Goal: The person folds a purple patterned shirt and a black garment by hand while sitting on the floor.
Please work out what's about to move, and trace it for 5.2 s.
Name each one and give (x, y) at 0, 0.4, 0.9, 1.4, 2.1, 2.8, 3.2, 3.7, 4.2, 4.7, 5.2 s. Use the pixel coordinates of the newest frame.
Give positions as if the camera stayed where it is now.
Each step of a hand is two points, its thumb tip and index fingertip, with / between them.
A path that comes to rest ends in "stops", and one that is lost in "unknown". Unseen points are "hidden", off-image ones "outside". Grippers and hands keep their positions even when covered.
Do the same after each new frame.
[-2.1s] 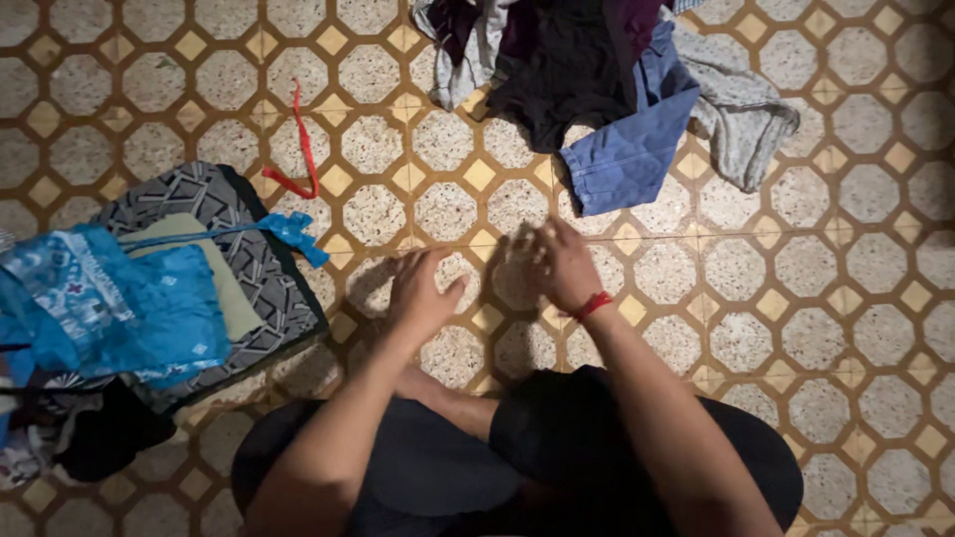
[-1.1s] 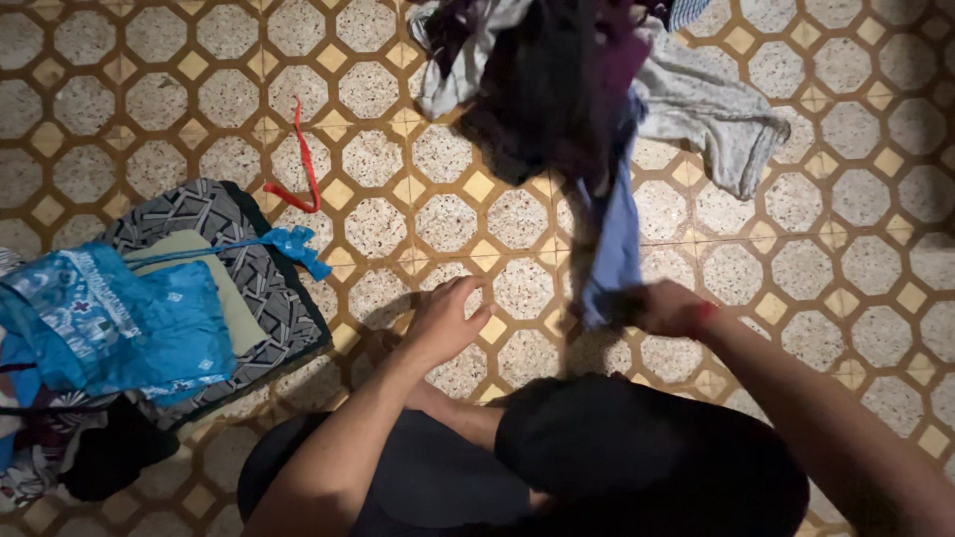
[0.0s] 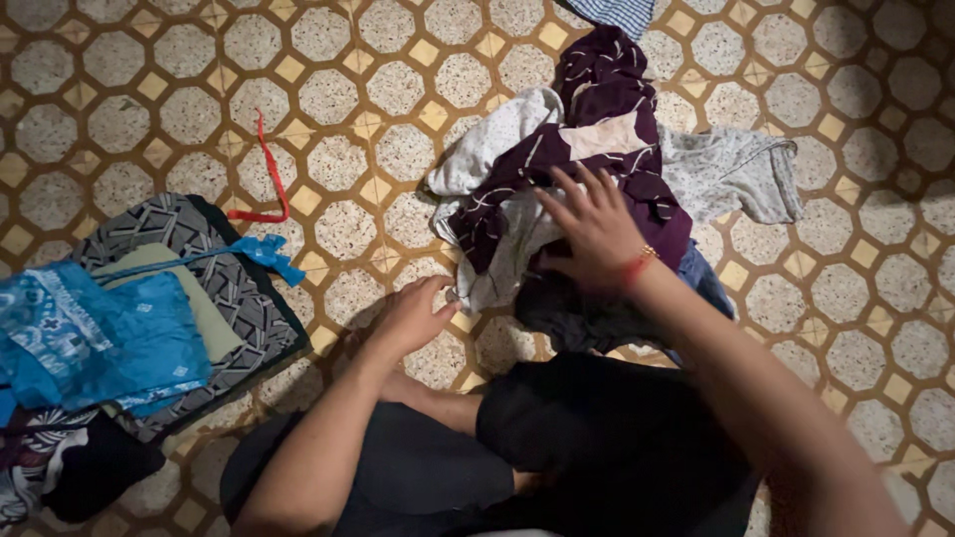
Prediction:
purple patterned shirt: (582, 137) (582, 143) (608, 143) (583, 154) (489, 192) (456, 272) (430, 270) (429, 267) (437, 268) (434, 272) (437, 255)
blue denim garment: (706, 283) (706, 283) (706, 283) (706, 283) (706, 283) (706, 283) (706, 283) (706, 283) (748, 368) (759, 358) (759, 358)
black garment: (575, 310) (575, 310) (575, 310) (575, 310) (575, 310) (575, 310) (575, 310) (639, 279) (706, 291) stops
light grey speckled garment: (724, 172) (724, 172) (528, 163) (508, 172) (662, 167) (607, 200) (589, 184) (582, 173) (654, 171) stops
plain magenta-purple garment: (664, 224) (664, 224) (664, 224) (664, 224) (664, 224) (664, 224) (664, 224) (670, 210) (756, 231) stops
left hand: (458, 304)/(447, 279) (459, 310)/(449, 284) (457, 309)/(445, 280) (470, 304)/(452, 265) (419, 278)/(431, 267) (391, 263)/(448, 265) (418, 282)/(425, 264) (422, 285)/(427, 266) (427, 290)/(429, 261) (416, 280)/(414, 267) (461, 308)/(428, 241)
right hand: (537, 261)/(537, 186) (542, 218)/(534, 205) (584, 240)/(591, 212) (528, 265)/(533, 241) (522, 221)/(527, 208) (455, 380)/(426, 317) (538, 290)/(549, 253) (537, 299)/(547, 255) (576, 258)/(619, 239) (507, 262)/(490, 245) (497, 306)/(503, 321)

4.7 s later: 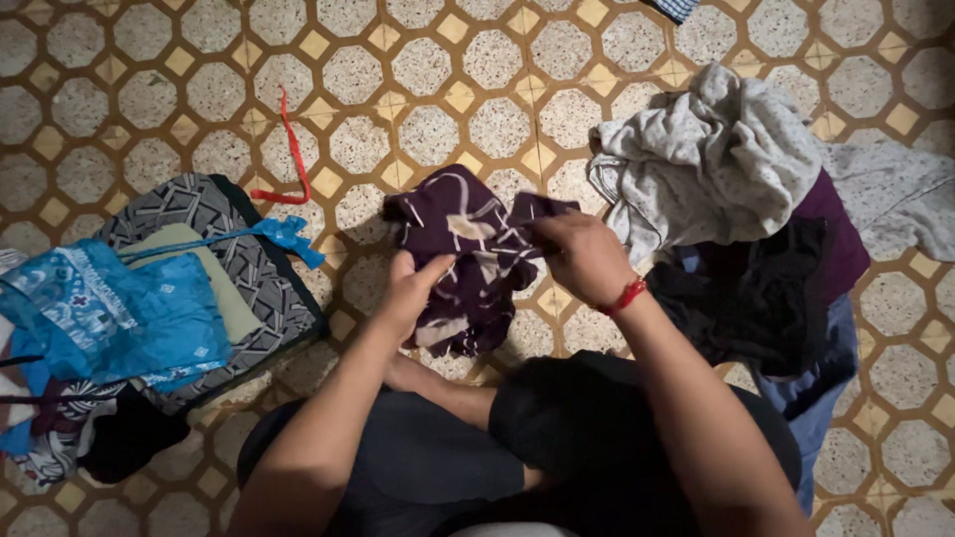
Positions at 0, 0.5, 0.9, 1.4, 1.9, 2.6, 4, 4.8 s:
purple patterned shirt: (470, 254) (475, 239) (481, 243) (515, 241) (555, 217) (517, 231) (453, 250) (487, 224)
left hand: (451, 260)/(450, 246) (496, 293)/(466, 224) (494, 301)/(483, 280) (469, 272)/(469, 258) (474, 282)/(458, 263) (316, 217)/(316, 180) (315, 227)/(301, 184) (276, 221)/(262, 187)
right hand: (546, 247)/(529, 228) (534, 294)/(539, 309) (594, 235)/(581, 217) (691, 171)/(664, 158) (747, 161)/(692, 145) (866, 152)/(832, 137) (577, 291)/(565, 241) (780, 134)/(764, 131)

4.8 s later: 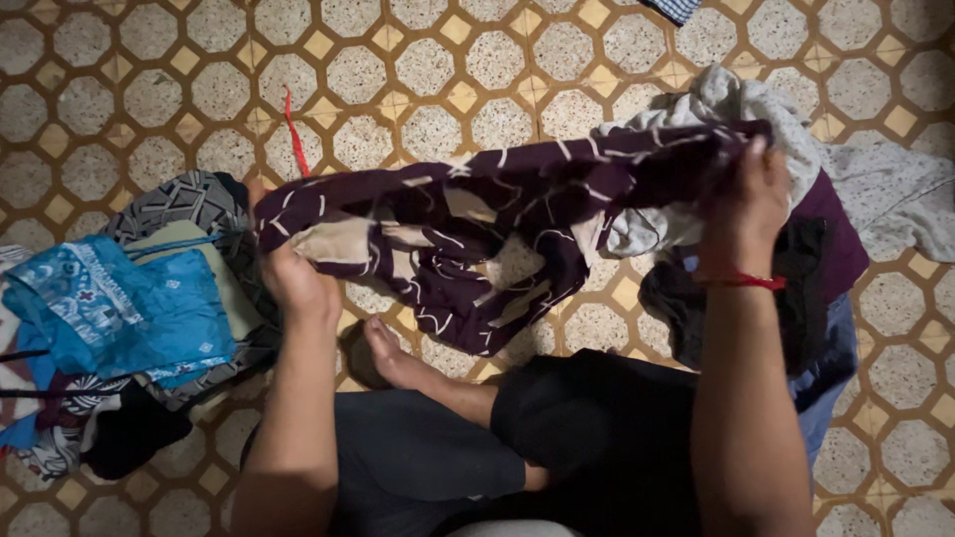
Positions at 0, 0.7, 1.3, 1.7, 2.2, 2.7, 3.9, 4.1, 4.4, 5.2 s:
purple patterned shirt: (485, 224) (522, 303) (463, 135) (458, 138) (464, 138) (470, 168) (523, 144) (541, 143) (547, 163) (545, 167)
left hand: (279, 220)/(265, 188) (300, 273)/(318, 250) (427, 264)/(401, 212) (411, 282)/(380, 262) (346, 246)/(319, 216) (371, 254)/(339, 212) (342, 242)/(327, 217) (341, 253)/(335, 220) (358, 260)/(358, 247) (410, 266)/(403, 260)
right hand: (768, 130)/(754, 129) (842, 208)/(832, 227) (564, 224)/(582, 200) (517, 272)/(525, 251) (596, 200)/(612, 175) (592, 235)/(601, 211) (771, 135)/(788, 99) (821, 143)/(854, 105) (817, 154)/(840, 119) (801, 145)/(812, 108)

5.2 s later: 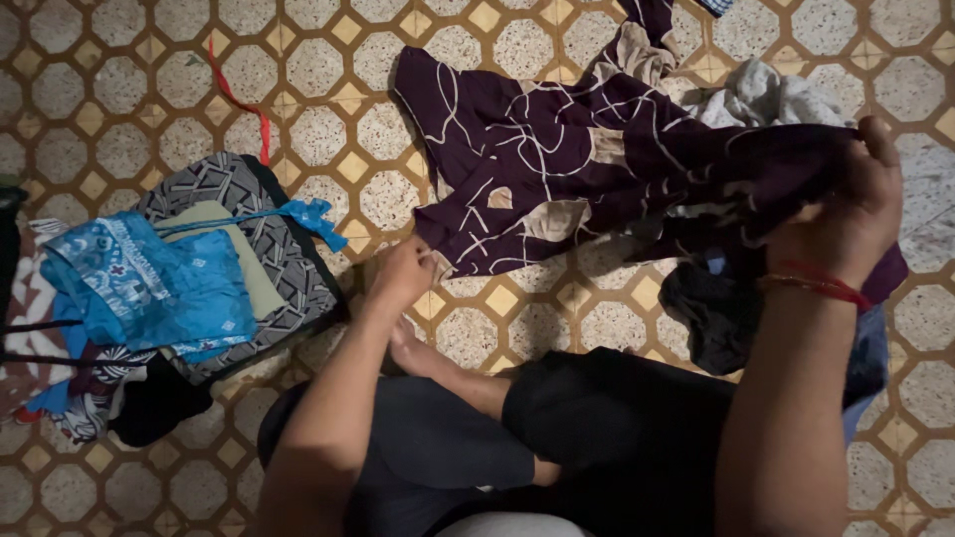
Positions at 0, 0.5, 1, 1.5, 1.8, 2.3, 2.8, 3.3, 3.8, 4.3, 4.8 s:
purple patterned shirt: (575, 164) (579, 163) (583, 163) (562, 147) (568, 194) (552, 215) (534, 82) (505, 125) stops
blue denim garment: (867, 358) (867, 358) (867, 358) (867, 358) (867, 358) (867, 358) (867, 358) (867, 358) (867, 358) (881, 435) (922, 458)
black garment: (713, 316) (713, 316) (713, 316) (713, 316) (713, 316) (713, 316) (713, 316) (713, 316) (713, 316) (828, 361) (870, 378)
light grey speckled garment: (761, 101) (761, 101) (761, 101) (761, 101) (761, 101) (761, 101) (761, 101) (761, 101) (757, 150) (815, 200) (855, 235)
plain magenta-purple garment: (886, 272) (886, 272) (886, 272) (886, 272) (886, 272) (886, 272) (886, 272) (886, 272) (886, 272) (910, 301) (943, 355)
left hand: (433, 259)/(425, 253) (462, 259)/(456, 241) (442, 266)/(434, 258) (375, 212)/(348, 188) (337, 244)/(329, 233) (299, 184)/(278, 184) (339, 197)/(324, 194) (373, 261)/(359, 235) (382, 264)/(364, 234) (383, 266)/(360, 221) (372, 264)/(368, 227)
right hand: (858, 151)/(873, 110) (849, 149)/(859, 112) (857, 149)/(882, 115) (801, 160)/(808, 134) (823, 228)/(813, 211) (807, 183)/(800, 167) (731, 193)/(738, 166) (643, 267)/(685, 216) (674, 217)/(684, 188) (713, 279)/(734, 265) (628, 264)/(653, 239)

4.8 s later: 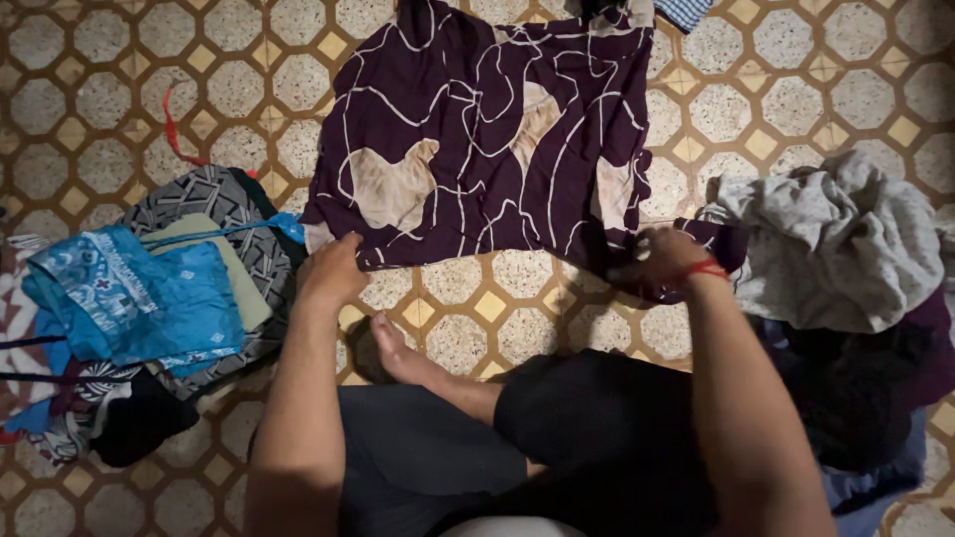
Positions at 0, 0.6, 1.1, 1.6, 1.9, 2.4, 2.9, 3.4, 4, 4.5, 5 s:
purple patterned shirt: (492, 142) (501, 170) (504, 174) (503, 183) (500, 184) (507, 180) (509, 184) (507, 184) (507, 178) (507, 150) (505, 152)
left hand: (362, 275)/(357, 238) (370, 298)/(368, 286) (371, 296)/(363, 290) (387, 276)/(375, 238) (391, 284)/(383, 241) (394, 285)/(377, 238) (388, 285)/(370, 263) (392, 316)/(387, 279) (390, 273)/(384, 266) (407, 244)/(375, 206) (390, 275)/(383, 236)
right hand: (613, 270)/(636, 245) (687, 309)/(694, 305) (688, 329)/(689, 324) (677, 242)/(689, 233) (647, 230)/(660, 189) (645, 224)/(655, 206) (677, 248)/(682, 248) (708, 348)/(710, 296) (762, 271)/(761, 262) (707, 188)/(721, 175) (668, 217)/(677, 214)

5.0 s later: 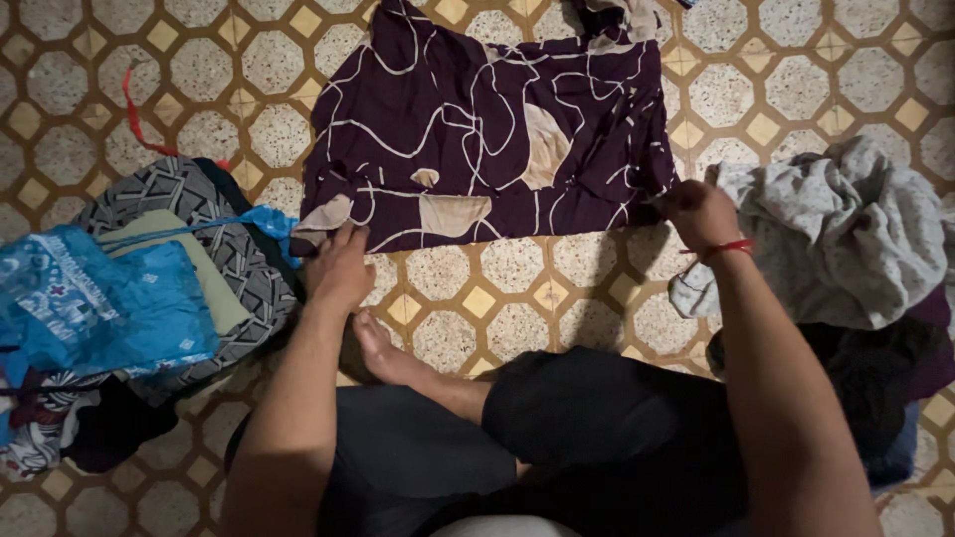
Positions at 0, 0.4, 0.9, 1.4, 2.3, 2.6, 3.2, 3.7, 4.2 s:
purple patterned shirt: (492, 137) (495, 141) (495, 141) (497, 142) (501, 193) (495, 193) (490, 190) (497, 186) (505, 191)
left hand: (372, 269)/(364, 227) (377, 271)/(362, 229) (376, 272)/(361, 229) (361, 261)/(361, 233) (370, 280)/(364, 263) (396, 271)/(380, 240) (406, 265)/(388, 236) (469, 243)/(491, 257) (491, 331)/(481, 290)
right hand: (662, 206)/(670, 203) (661, 213)/(685, 195) (682, 207)/(714, 197) (679, 225)/(709, 210) (699, 260)/(731, 265) (650, 222)/(657, 203) (627, 212)/(626, 204) (522, 309)/(521, 287) (594, 286)/(580, 288)

